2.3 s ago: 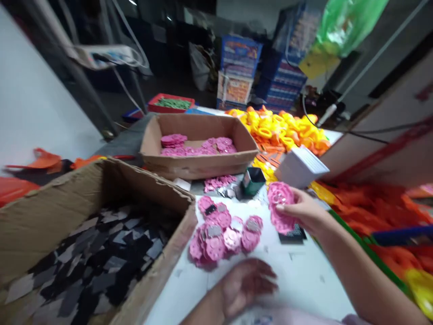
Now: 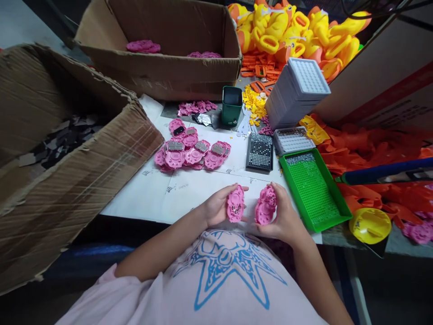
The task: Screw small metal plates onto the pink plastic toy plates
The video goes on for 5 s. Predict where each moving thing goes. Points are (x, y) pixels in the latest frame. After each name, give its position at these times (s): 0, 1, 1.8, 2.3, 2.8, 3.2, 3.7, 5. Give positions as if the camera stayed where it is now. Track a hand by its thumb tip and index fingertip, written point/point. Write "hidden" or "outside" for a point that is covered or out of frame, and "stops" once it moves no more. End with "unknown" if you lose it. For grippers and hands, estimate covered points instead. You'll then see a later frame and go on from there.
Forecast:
pink plastic toy plate: (235, 203) (237, 191) (237, 190) (237, 190) (237, 190) (236, 186) stops
pink plastic toy plate: (235, 205) (254, 199) (254, 199) (254, 199) (254, 199) (250, 197) (253, 190) (253, 190)
pink plastic toy plate: (266, 206) (265, 210) (273, 207) (273, 207) (269, 206) (262, 200) (269, 195) (269, 195)
left hand: (240, 185)/(250, 193) (243, 198)/(240, 182) unknown
right hand: (255, 222)/(270, 183) (252, 225)/(263, 189) (269, 217)/(282, 191) (276, 214)/(284, 190) (258, 224)/(265, 198) (247, 215)/(244, 197) (256, 217)/(261, 198) (266, 214)/(273, 203)

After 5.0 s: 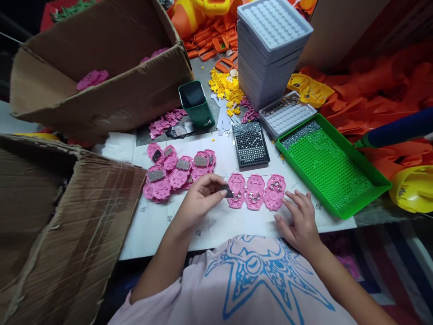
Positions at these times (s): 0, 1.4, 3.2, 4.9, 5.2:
pink plastic toy plate: (236, 190) (237, 188) (239, 186) (244, 185) (243, 184)
small dark metal plate: (227, 191) (237, 196) (239, 196) (242, 194) (242, 194)
blue electric screwdriver: (396, 129) (396, 129) hidden (269, 126) (242, 158)
left hand: (226, 192)/(224, 185) (235, 201)/(242, 199) (238, 200)/(243, 200) (242, 197)/(246, 198) (242, 198)/(247, 197)

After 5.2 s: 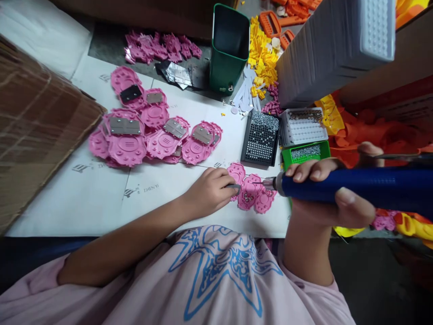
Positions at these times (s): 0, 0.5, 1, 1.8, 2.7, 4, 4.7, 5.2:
pink plastic toy plate: (235, 177) (236, 176) (236, 176) (237, 176) (237, 176) (231, 190) stops
blue electric screwdriver: (355, 189) (326, 202) (320, 201) (320, 205) (317, 206) (339, 160) (331, 157) (325, 183)
left hand: (234, 192)/(238, 193) (235, 194)/(237, 192) (235, 194)/(236, 193) (234, 194)/(237, 193) (234, 194)/(237, 192) (229, 202)/(238, 195) (230, 196)/(234, 186) (228, 196)/(233, 189)
right hand: (339, 190)/(356, 167) (298, 201)/(318, 171) (296, 201)/(299, 186) (299, 207)/(290, 195) (296, 207)/(292, 192) (327, 153)/(317, 152) (314, 151)/(309, 145) (344, 180)/(352, 171)

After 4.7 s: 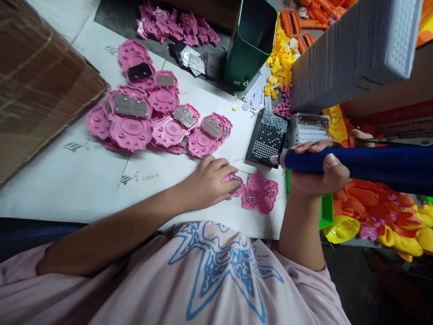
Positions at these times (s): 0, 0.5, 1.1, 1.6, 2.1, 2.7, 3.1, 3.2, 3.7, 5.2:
pink plastic toy plate: (235, 186) (234, 187) (234, 186) (235, 187) (233, 188) (227, 194) stops
blue electric screwdriver: (357, 163) (358, 187) (332, 211) (327, 218) (348, 191) (350, 163) (354, 160) (358, 165) (332, 205) (347, 197)
right hand: (329, 156)/(323, 150) (361, 188)/(371, 180) (301, 212)/(296, 198) (288, 219)/(285, 202) (346, 188)/(331, 179) (329, 156)/(324, 152) (340, 154)/(329, 154) (353, 161)/(344, 156) (308, 211)/(294, 196) (338, 191)/(321, 182)

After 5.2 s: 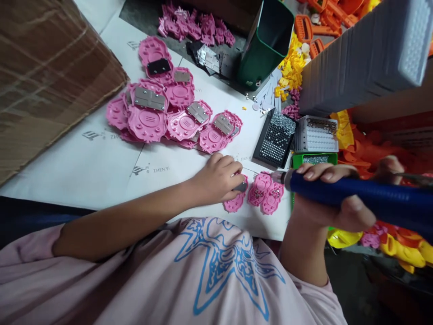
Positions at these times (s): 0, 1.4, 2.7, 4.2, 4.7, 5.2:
blue electric screwdriver: (360, 196) (362, 161) (340, 220) hidden hidden hidden
left hand: (237, 189)/(238, 180) (238, 190)/(239, 179) (239, 191)/(240, 180) (242, 194)/(237, 190) unknown
right hand: (351, 190)/(333, 181) (354, 157)/(339, 153) (315, 223)/(303, 207) unknown

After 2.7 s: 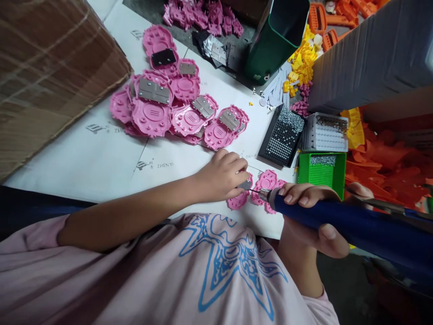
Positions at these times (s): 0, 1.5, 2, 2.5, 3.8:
blue electric screwdriver: (353, 224) hidden hidden hidden (357, 243)
left hand: (243, 189)/(244, 178) (245, 192)/(240, 188) unknown

